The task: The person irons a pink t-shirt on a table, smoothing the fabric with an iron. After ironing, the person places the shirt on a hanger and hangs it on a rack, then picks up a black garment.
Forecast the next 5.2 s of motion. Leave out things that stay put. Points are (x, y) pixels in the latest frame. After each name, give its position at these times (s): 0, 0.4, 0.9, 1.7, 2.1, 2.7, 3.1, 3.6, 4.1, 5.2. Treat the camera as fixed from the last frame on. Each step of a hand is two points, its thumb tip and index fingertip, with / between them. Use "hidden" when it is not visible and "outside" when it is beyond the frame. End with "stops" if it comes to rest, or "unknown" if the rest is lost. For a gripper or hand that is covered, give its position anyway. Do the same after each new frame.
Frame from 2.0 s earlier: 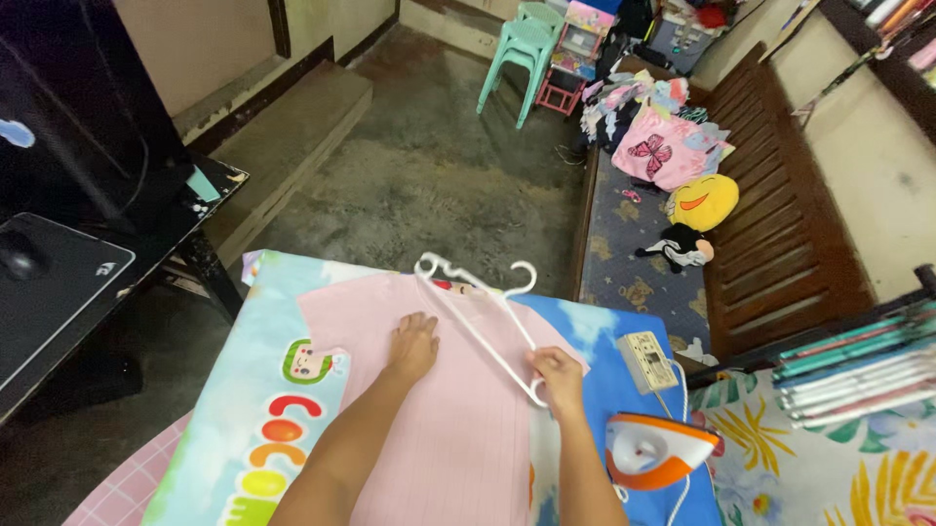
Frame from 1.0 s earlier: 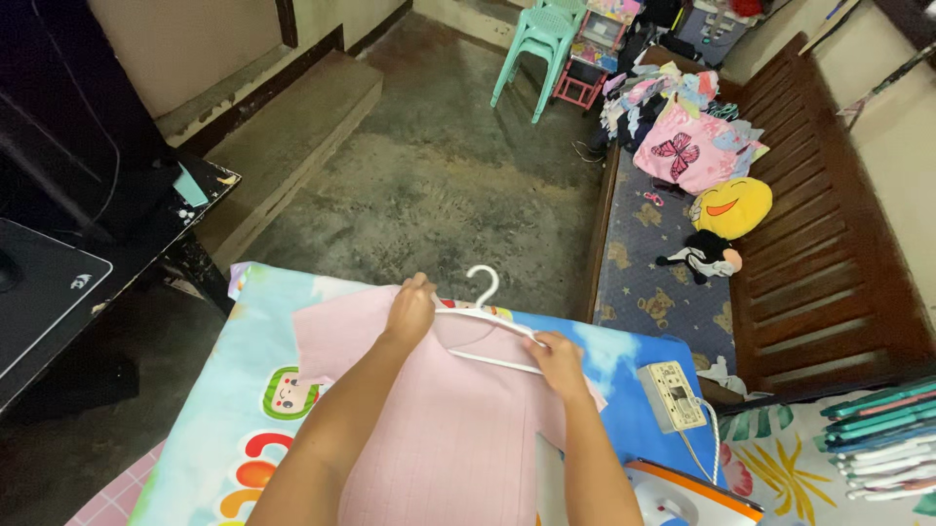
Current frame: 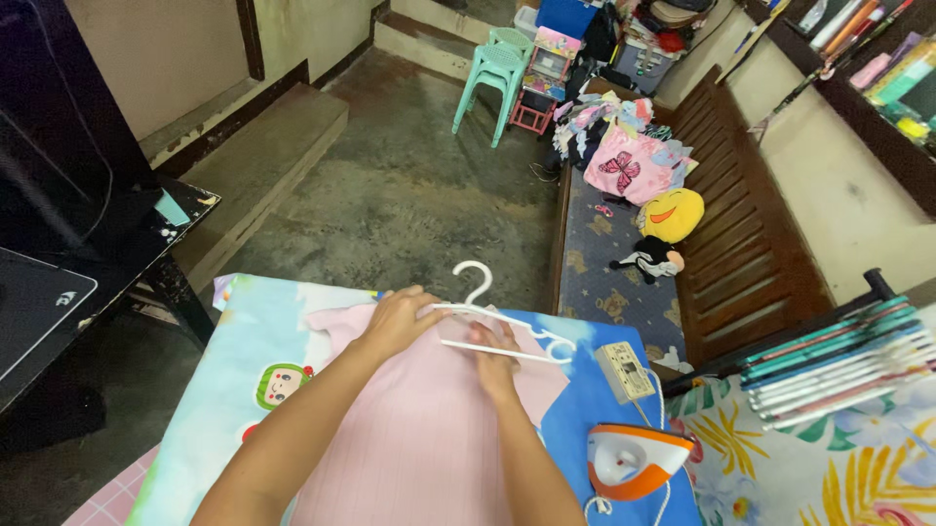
white plastic hanger: (471, 321) (484, 344) (447, 360) (457, 501) outside outside outside outside outside outside
pink t-shirt: (424, 424) (425, 439) (421, 470) outside outside outside outside outside outside outside
left hand: (444, 314)/(438, 306) (452, 334)/(447, 318) (417, 366)/(411, 347) (428, 446)/(412, 428) outside outside outside outside outside outside
right hand: (473, 339)/(481, 328) (516, 335)/(521, 331) (560, 371)/(561, 359) outside/(589, 482) outside outside outside outside outside outside

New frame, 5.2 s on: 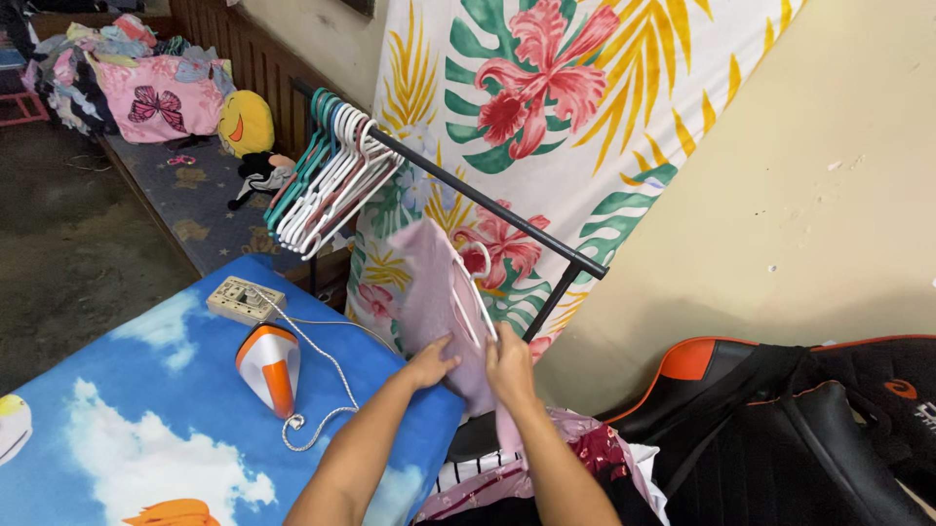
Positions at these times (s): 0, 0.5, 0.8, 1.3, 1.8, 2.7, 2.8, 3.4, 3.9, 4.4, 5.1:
white plastic hanger: (468, 292) (526, 290) (544, 297) (544, 306) (549, 313) stops
pink t-shirt: (442, 307) (490, 328) (502, 346) (511, 370) (518, 388) stops
black garment: (505, 516) (505, 516) (505, 516) (505, 516) (505, 516) outside outside outside outside outside outside
left hand: (464, 356)/(452, 327) (500, 349)/(497, 325) (511, 369)/(512, 347) (505, 428)/(502, 404) (460, 498)/(462, 474) outside/(542, 512) (538, 525)/(538, 507) outside outside outside outside
right hand: (490, 335)/(492, 325) (528, 342)/(533, 334) (544, 337)/(551, 331) (546, 351)/(558, 347) (521, 490)/(516, 496) (625, 518)/(657, 491) (628, 521)/(650, 495) outside outside outside outside

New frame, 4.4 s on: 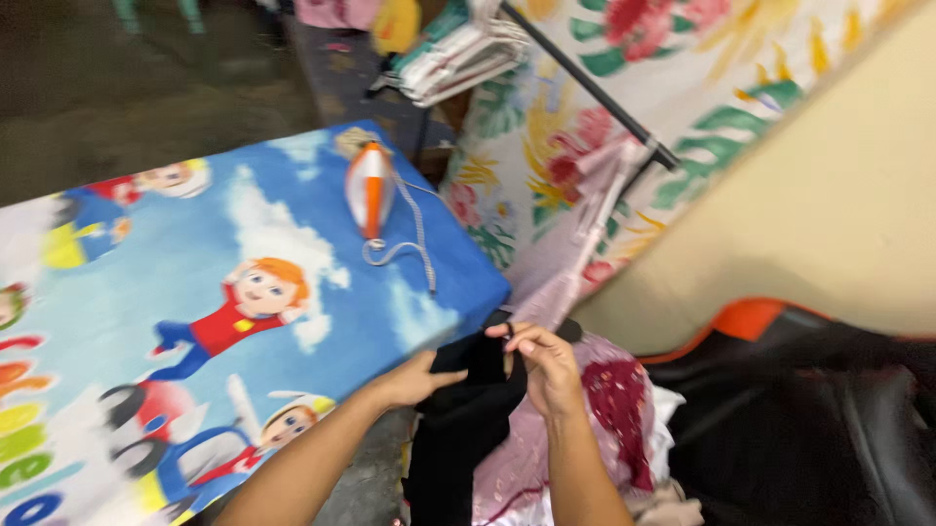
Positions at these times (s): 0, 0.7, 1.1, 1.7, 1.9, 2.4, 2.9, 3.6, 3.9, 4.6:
black garment: (461, 416) (354, 380) (371, 372) (331, 406) (301, 390) (295, 377) (302, 373) (267, 335) (156, 259) (252, 273)
left hand: (468, 378)/(465, 373) (365, 297)/(380, 299) (349, 300)/(357, 295) (378, 346)/(377, 334) (322, 319)/(339, 306) (269, 289)/(293, 287) (299, 296)/(319, 289) (176, 218)/(225, 200) (76, 148)/(84, 119) (278, 332)/(279, 310)
right hand: (522, 346)/(509, 348) (423, 364)/(413, 348) (450, 320)/(472, 336) (386, 292)/(381, 301) (390, 340)/(385, 332) (406, 325)/(405, 327) (388, 359)/(392, 337) (372, 420)/(359, 409) (298, 269)/(282, 262) (323, 271)/(327, 259)

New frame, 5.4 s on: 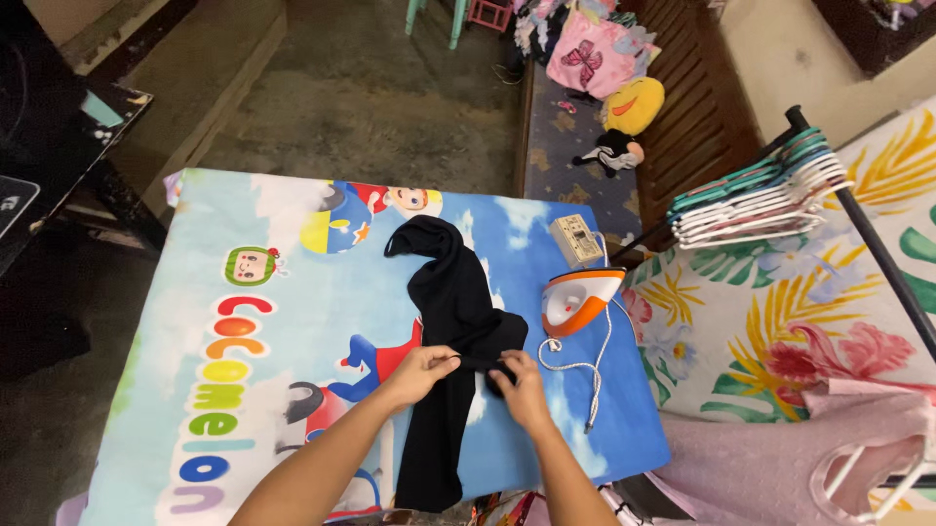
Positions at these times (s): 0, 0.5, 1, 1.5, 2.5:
black garment: (453, 336) (468, 351) (478, 336) (473, 382) (457, 378)
left hand: (455, 363)/(459, 364) (461, 405)/(462, 402) (467, 348)/(459, 333) (472, 309)/(472, 306) (419, 299)/(411, 287)
right hand: (489, 376)/(496, 364) (536, 342)/(539, 343) (573, 344)/(571, 345) (501, 386)/(524, 337) (502, 322)/(505, 306)

